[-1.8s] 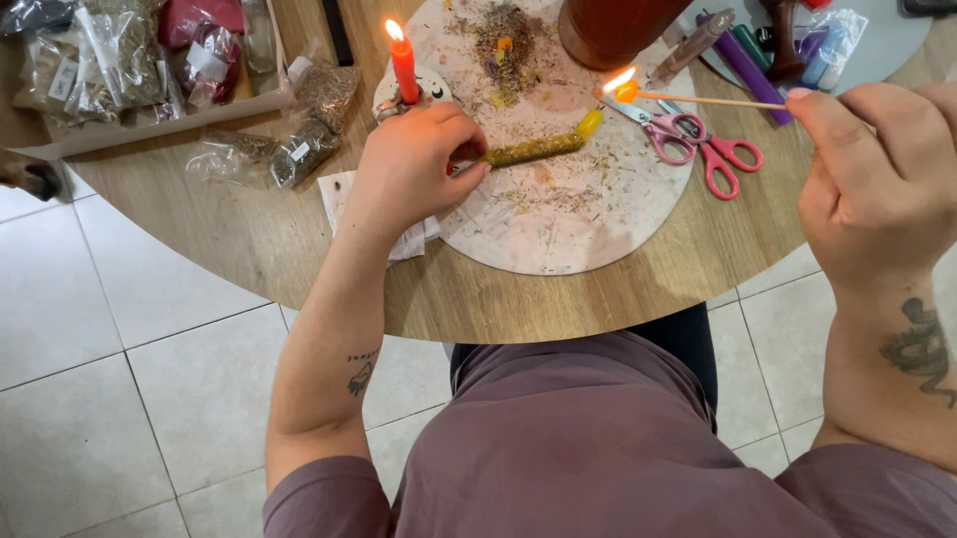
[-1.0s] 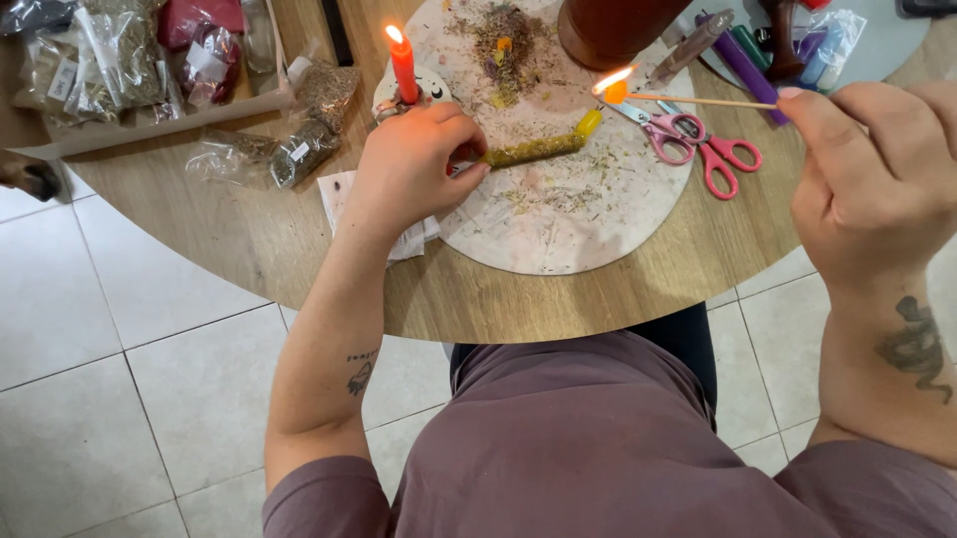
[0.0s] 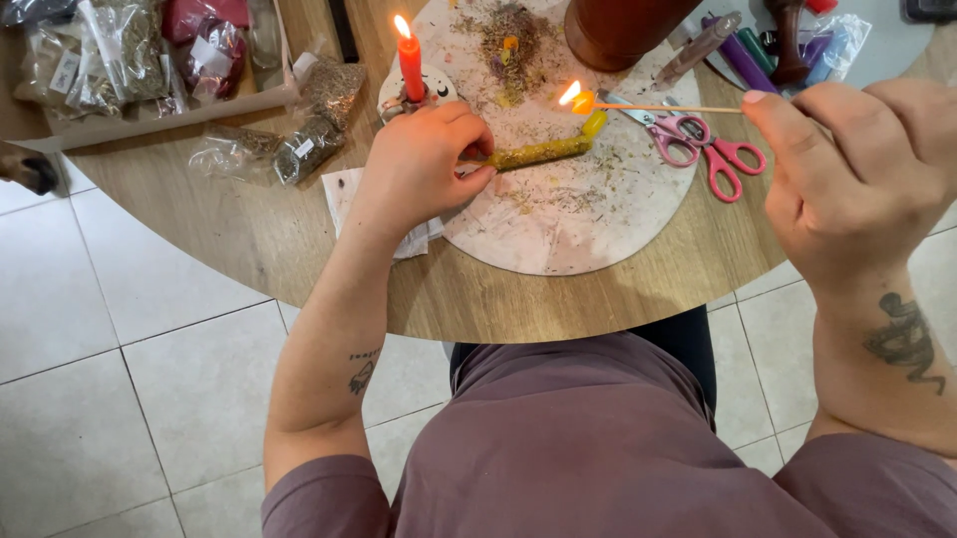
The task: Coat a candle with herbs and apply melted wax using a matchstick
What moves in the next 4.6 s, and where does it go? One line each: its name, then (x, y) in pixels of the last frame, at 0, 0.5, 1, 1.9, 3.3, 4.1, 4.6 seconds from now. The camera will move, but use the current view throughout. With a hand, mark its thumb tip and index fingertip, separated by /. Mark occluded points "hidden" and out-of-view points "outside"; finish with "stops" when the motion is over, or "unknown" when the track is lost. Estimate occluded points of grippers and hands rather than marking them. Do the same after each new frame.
long wooden matchstick with yellow wax tip: (677, 108) (661, 110) (652, 110) (633, 113) (691, 134) (744, 184) (708, 182)
right hand: (824, 101)/(749, 100) (793, 92)/(735, 101) (785, 94)/(725, 100) (718, 78)/(705, 105) (759, 132)/(751, 132) (777, 210)/(783, 201) (739, 201)/(741, 199)

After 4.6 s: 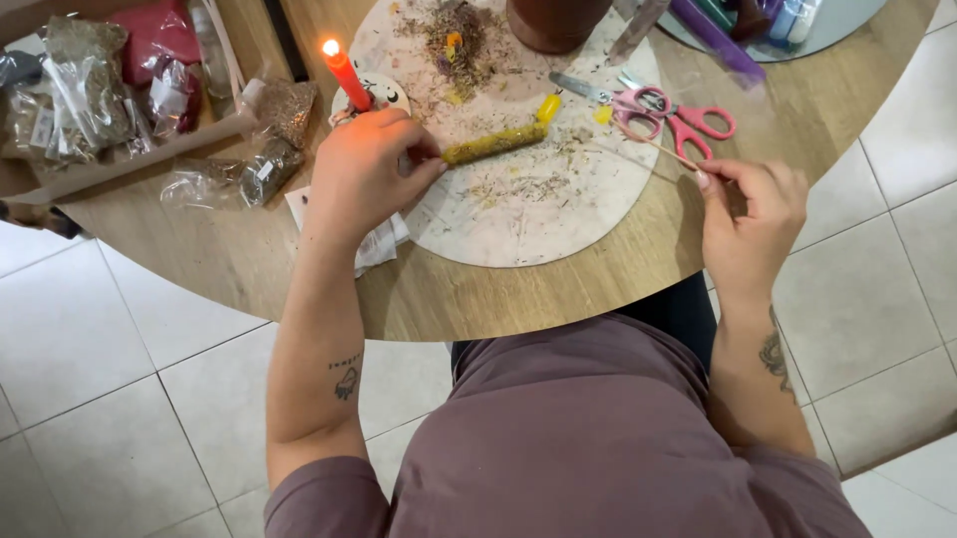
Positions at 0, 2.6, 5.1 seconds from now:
long wooden matchstick with yellow wax tip: (673, 154) (710, 200) (710, 200)
herb-coated yellow candle: (492, 145) (503, 145) (673, 192)
left hand: (437, 165)/(426, 158) (446, 151)/(434, 145) (622, 172)/(617, 155)
right hand: (705, 170)/(706, 169) outside unknown

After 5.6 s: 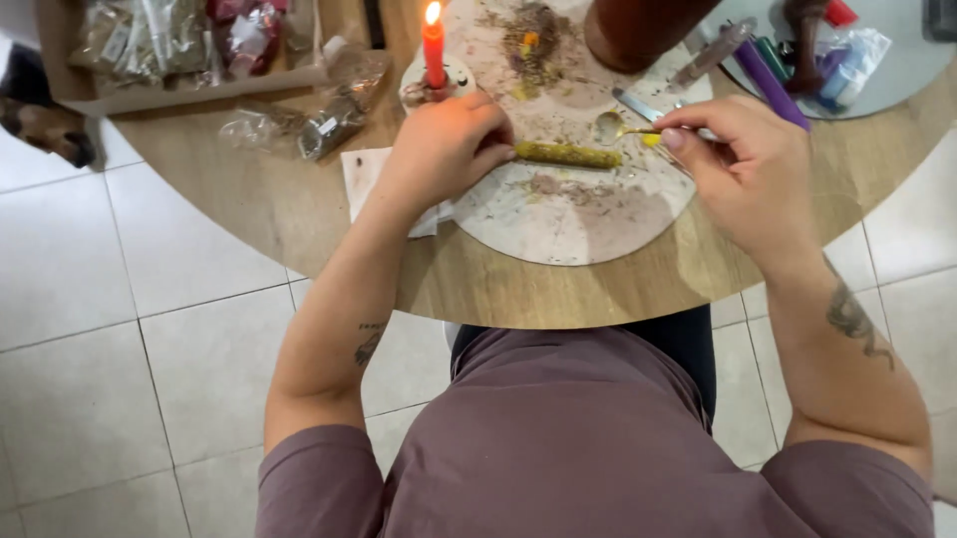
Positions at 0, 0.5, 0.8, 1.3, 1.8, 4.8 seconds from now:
herb-coated yellow candle: (565, 154) (538, 146) (538, 146) (542, 149) stops
small metal spoon: (646, 130) (586, 140) (581, 139) (565, 121) (565, 115) outside
left hand: (514, 151)/(503, 141) (483, 146)/(473, 137) stops
right hand: (670, 129)/(662, 125) (608, 140)/(600, 113) (605, 139)/(588, 126) (593, 118)/(570, 103) (601, 113)/(579, 105) outside

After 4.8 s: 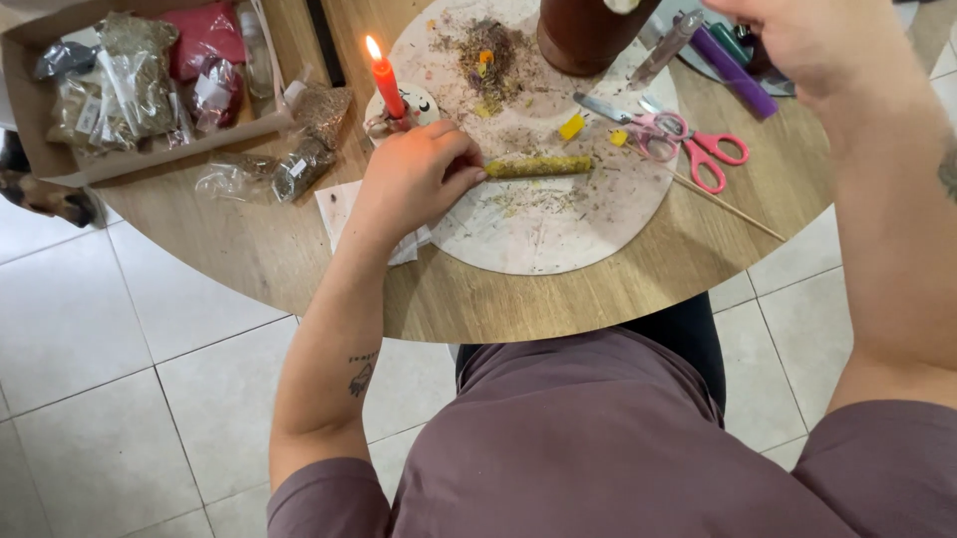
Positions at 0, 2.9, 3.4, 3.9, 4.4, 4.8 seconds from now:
small metal spoon: (643, 3) hidden hidden hidden outside (687, 12)
brown mortar pot: (589, 27) (589, 27) (589, 27) (589, 27) (589, 27) (666, 21)
left hand: (480, 175)/(471, 167) (475, 179)/(467, 165) (474, 180)/(465, 166) (476, 176)/(466, 167) (593, 94)/outside (613, 99)/outside

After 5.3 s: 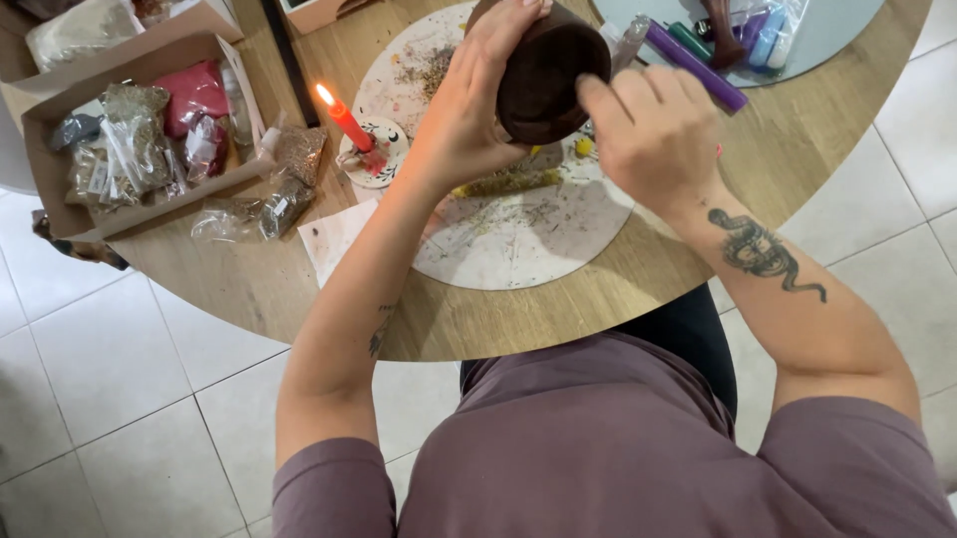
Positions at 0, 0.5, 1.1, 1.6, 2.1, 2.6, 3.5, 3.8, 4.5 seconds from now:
small metal spoon: (577, 105) (578, 94) (599, 29) (595, 112) (608, 110) (614, 103) outside (534, 133) (494, 175)
brown mortar pot: (543, 69) (565, 50) (566, 34) (574, 90) (582, 90) (606, 60) (541, 31) (525, 69) (525, 69)
left hand: (552, 120)/(532, 16) (568, 105)/outside (570, 109)/outside (574, 141)/(568, 33) (589, 142)/(584, 28) (607, 123)/outside (515, 85)/outside (406, 165)/(400, 121) (412, 187)/(409, 187)
right hand: (594, 94)/(587, 96) (590, 84)/(580, 87) (631, 13)/(622, 20) (625, 106)/(603, 103) (635, 109)/(617, 102) (633, 100)/(616, 94) outside (564, 129)/(552, 136) (515, 174)/(493, 164)

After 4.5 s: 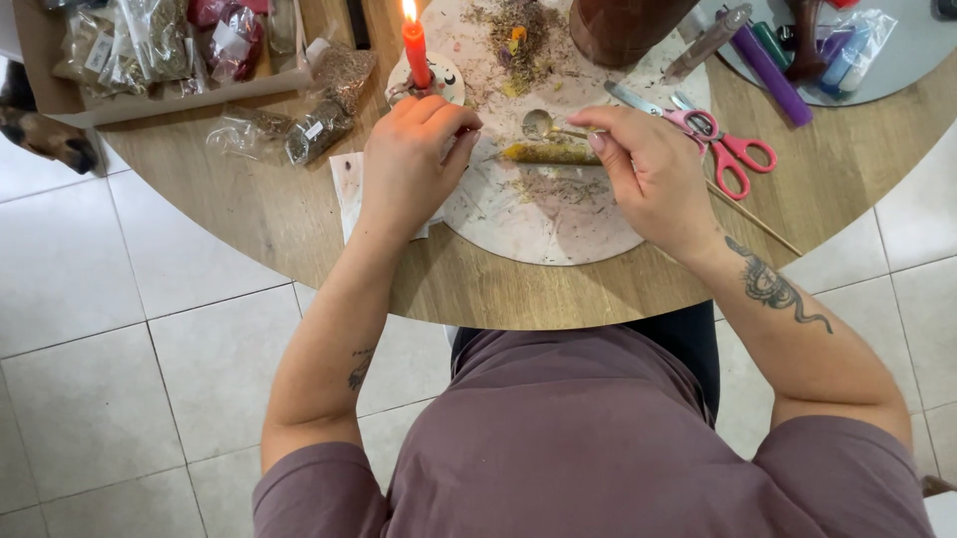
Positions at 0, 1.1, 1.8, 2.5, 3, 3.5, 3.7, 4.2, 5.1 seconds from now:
herb-coated yellow candle: (555, 152) (555, 152) (555, 152) (555, 152) (555, 152) (559, 162) (555, 162) (554, 185) (551, 176)
small metal spoon: (574, 133) (653, 138) (662, 139) (620, 97) hidden hidden hidden hidden hidden
left hand: (473, 130)/(471, 129) (473, 137)/(474, 132) (473, 137)/(476, 133) (473, 137)/(473, 133) (488, 143)/(503, 127) (512, 174)/(535, 140) (526, 194)/(548, 137) (530, 239)/(549, 170) (540, 233)/(549, 164)
right hand: (598, 137)/(575, 121) (680, 145)/(661, 132) (683, 148)/(669, 125) (664, 108)/(645, 91) unknown

